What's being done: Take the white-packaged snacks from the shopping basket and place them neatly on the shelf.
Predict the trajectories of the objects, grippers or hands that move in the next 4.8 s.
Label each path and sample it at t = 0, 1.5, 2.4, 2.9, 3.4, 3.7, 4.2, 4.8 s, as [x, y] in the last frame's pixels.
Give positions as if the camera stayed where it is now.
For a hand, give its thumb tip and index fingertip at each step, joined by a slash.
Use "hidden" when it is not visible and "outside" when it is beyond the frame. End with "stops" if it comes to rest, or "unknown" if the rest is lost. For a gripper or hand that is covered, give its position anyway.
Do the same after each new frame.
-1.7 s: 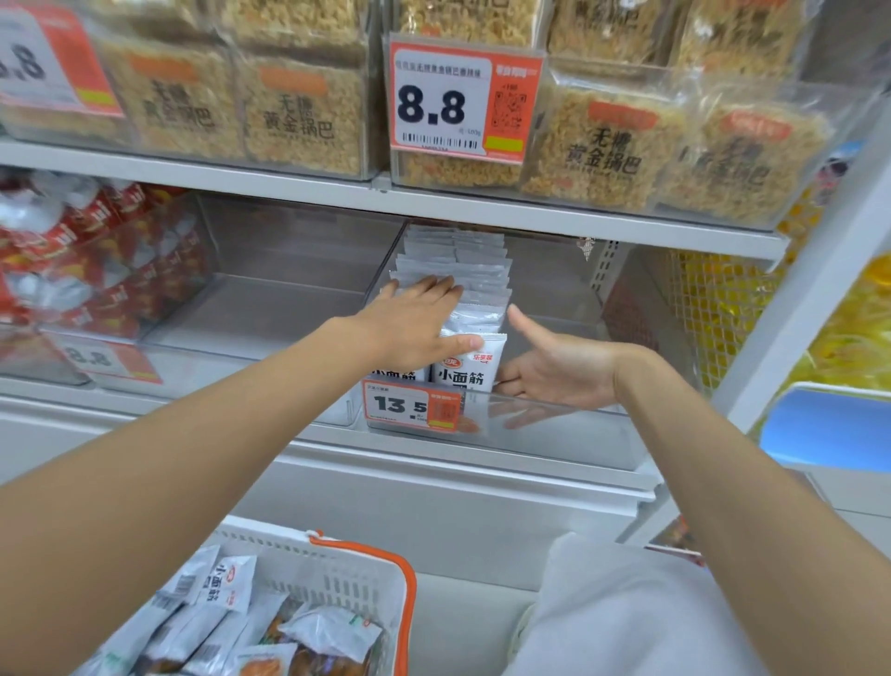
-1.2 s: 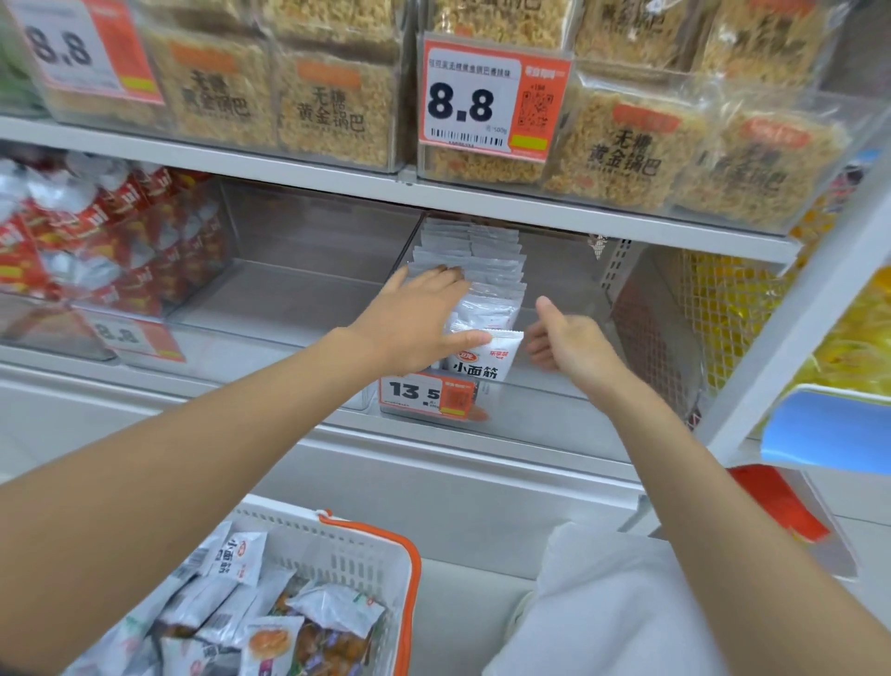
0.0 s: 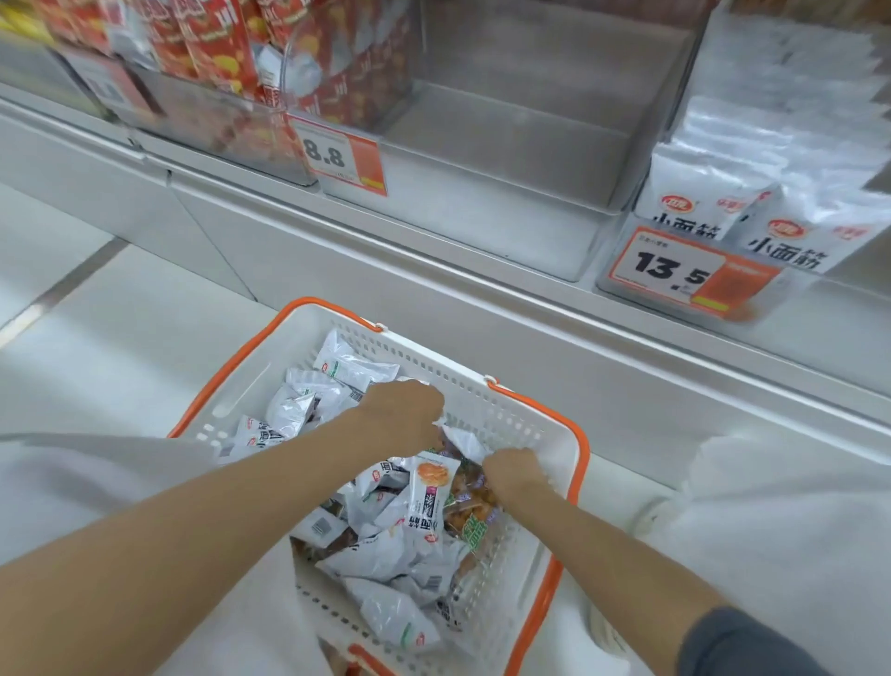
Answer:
white snack packet: [464, 443] outside [871, 113] [868, 116] outside stops
left hand: [432, 418]/[433, 411] [880, 75]/[872, 86] [878, 77]/[882, 34] [880, 80]/[879, 39] [842, 79]/[824, 52] [826, 86]/[817, 50] [845, 72]/[831, 45] [825, 120]/[798, 98]
right hand: [507, 473]/[501, 478] outside [827, 146]/[858, 141] [855, 151]/[842, 167] [853, 124]/[754, 168] [852, 125]/[737, 167] [849, 139]/[730, 198] outside/[806, 203]

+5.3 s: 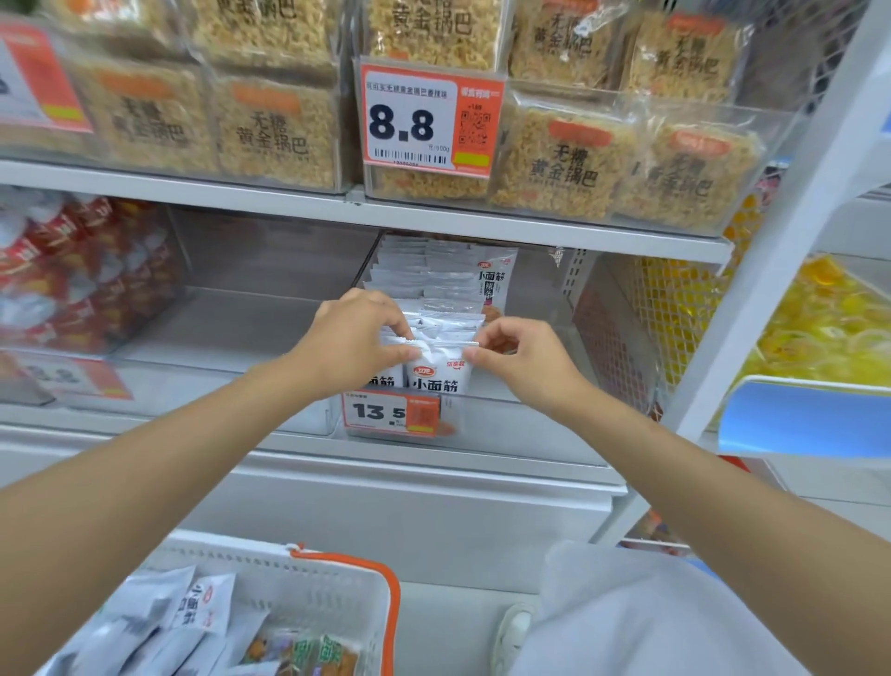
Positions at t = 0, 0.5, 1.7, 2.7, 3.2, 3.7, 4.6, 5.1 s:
white snack packet: outside outside [243, 594] [281, 509] [503, 348] [503, 300] [494, 295] [487, 295]
left hand: [423, 348]/[411, 340] [339, 373]/[332, 375] [207, 544]/[189, 607] [310, 437]/[270, 460] [470, 274]/[447, 281] [482, 253]/[488, 241] [480, 257]/[466, 278] [415, 287]/[411, 289]
right hand: [463, 354]/[475, 355] [388, 415]/[396, 411] [270, 566]/[280, 568] [304, 518]/[295, 511] [513, 327]/[490, 356] [505, 300]/[498, 314] [477, 326]/[491, 327] [479, 310]/[472, 300]

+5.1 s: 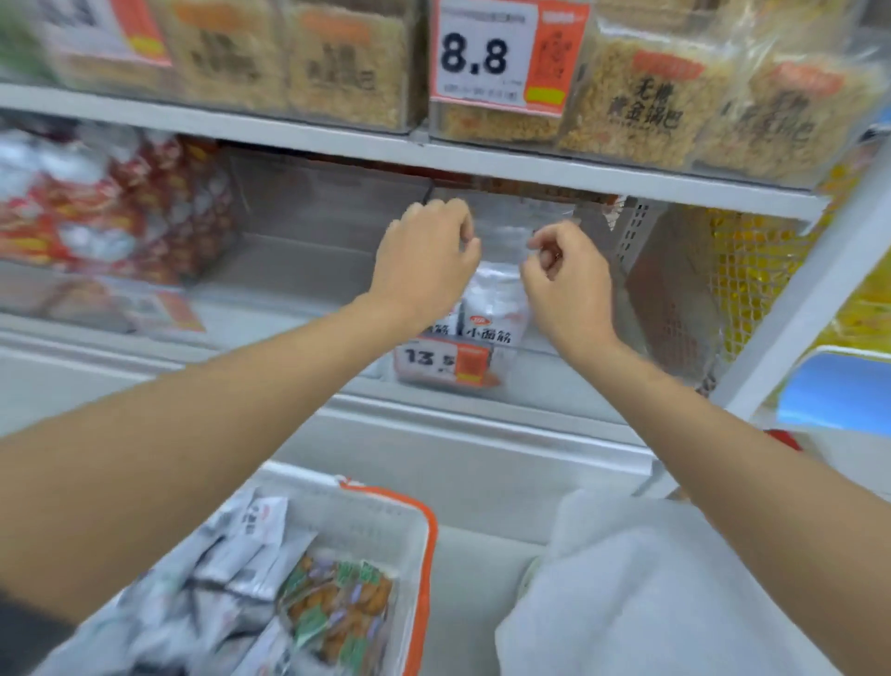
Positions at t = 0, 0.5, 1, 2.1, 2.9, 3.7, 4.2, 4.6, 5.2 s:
white snack packet: outside outside outside [283, 512] [273, 537] [288, 487] [520, 312] [594, 262] [548, 262]
left hand: [473, 235]/[467, 237] [268, 484]/[268, 493] [222, 570]/[221, 582] [310, 456]/[324, 464] [305, 451]/[307, 453] [322, 410]/[326, 410] [519, 262]/[490, 210] [538, 228]/[540, 216] [538, 230]/[544, 208]
right hand: [535, 262]/[529, 251] [334, 517]/[327, 515] outside [283, 528]/[299, 524] [295, 525]/[285, 561] [296, 519]/[312, 488] [521, 329]/[509, 324] [583, 275]/[586, 276] [527, 295]/[552, 278]

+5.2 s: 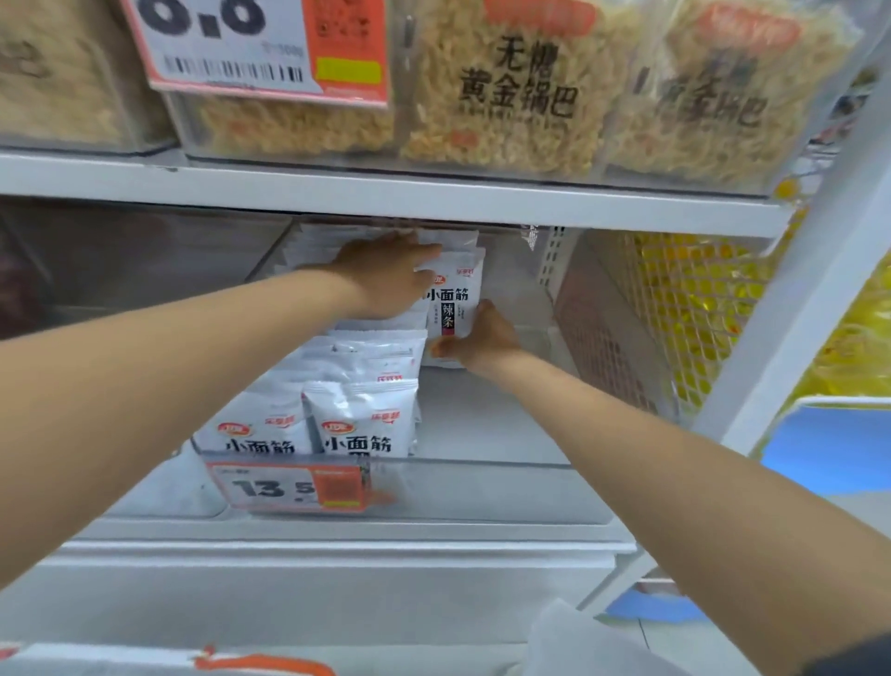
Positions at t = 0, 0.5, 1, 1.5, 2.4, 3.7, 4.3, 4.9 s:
left hand: [433, 267]/[440, 239] [429, 267]/[430, 233] [427, 267]/[422, 226] [435, 265]/[441, 243] [290, 336]/[286, 329] outside outside outside
right hand: [435, 347]/[465, 320] [452, 343]/[465, 326] [421, 339]/[453, 321] [444, 330]/[449, 334] [454, 341]/[450, 326] outside outside outside

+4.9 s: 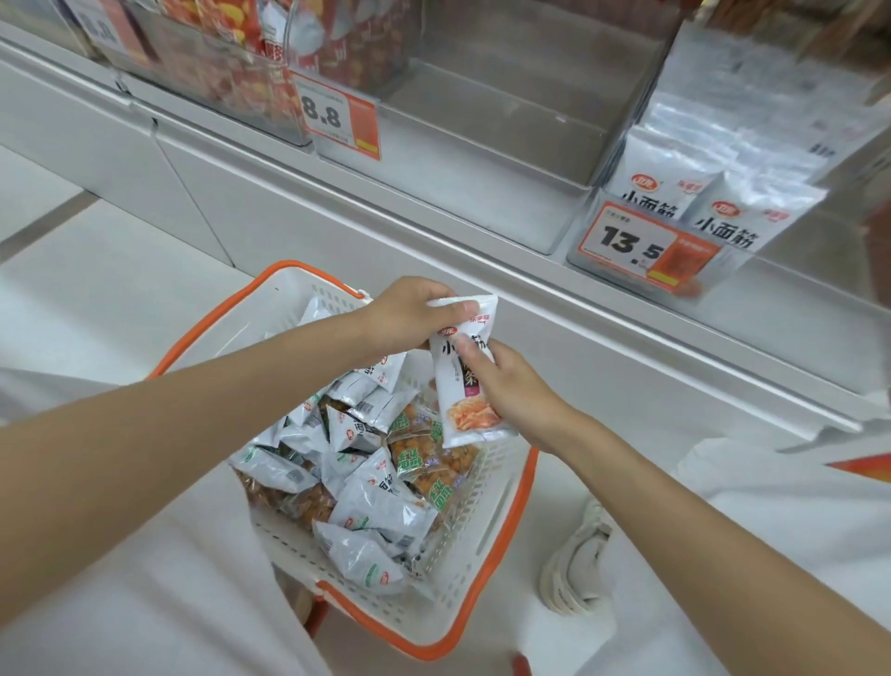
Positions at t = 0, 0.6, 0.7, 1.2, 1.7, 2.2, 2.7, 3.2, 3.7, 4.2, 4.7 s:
white snack packet: [468, 371] [493, 326] [539, 304] outside [843, 184] [803, 169] [802, 165] [838, 163] [838, 163] hidden hidden
left hand: [475, 308]/[464, 330] [504, 260]/[494, 283] [558, 229]/[543, 244] outside/[886, 107] [855, 130]/[831, 135] [813, 106]/[814, 99] [817, 98]/[824, 86] [838, 98]/[807, 89] [584, 232]/[579, 235] [388, 381]/[387, 375] [357, 418]/[363, 412]
right hand: [450, 340]/[440, 358] [490, 360]/[488, 319] [541, 333]/[536, 302] outside/[877, 196] [814, 213]/[809, 203] [775, 202]/[762, 190] [742, 212]/[755, 192] [831, 203]/[890, 152] [617, 290]/[623, 283] [440, 474]/[444, 474] [381, 575]/[410, 567]

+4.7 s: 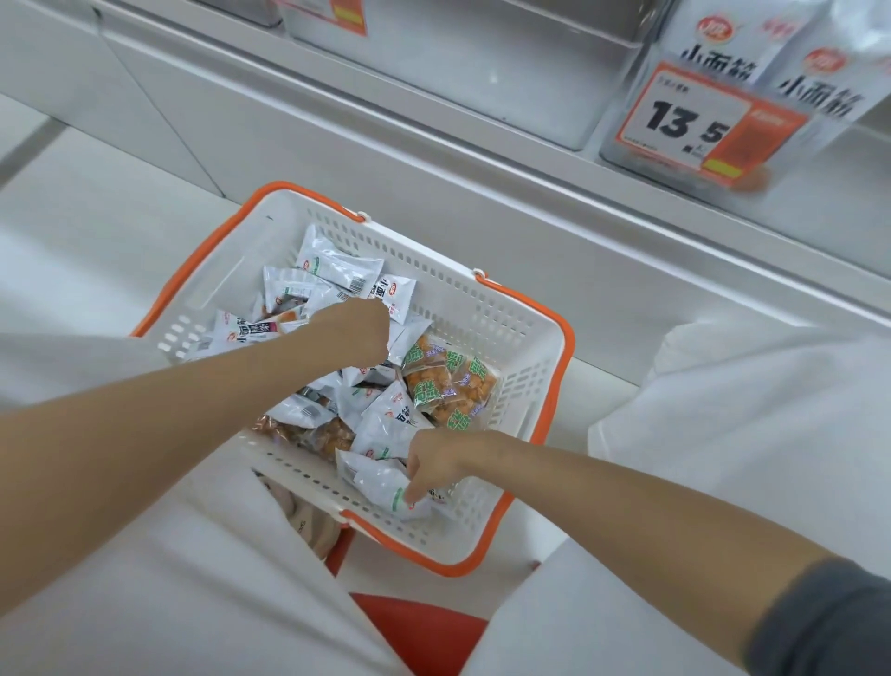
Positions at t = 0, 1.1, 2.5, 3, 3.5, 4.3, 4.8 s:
white snack packet: [383, 484] [531, 289] outside outside outside outside outside
left hand: [367, 351]/[374, 345] [540, 340]/[546, 323] outside outside outside [878, 31]/outside [870, 11]/outside
right hand: [403, 501]/[431, 493] [554, 175]/[589, 248] outside outside [877, 81]/[880, 71] [830, 122]/[814, 119] [863, 103]/[852, 101]

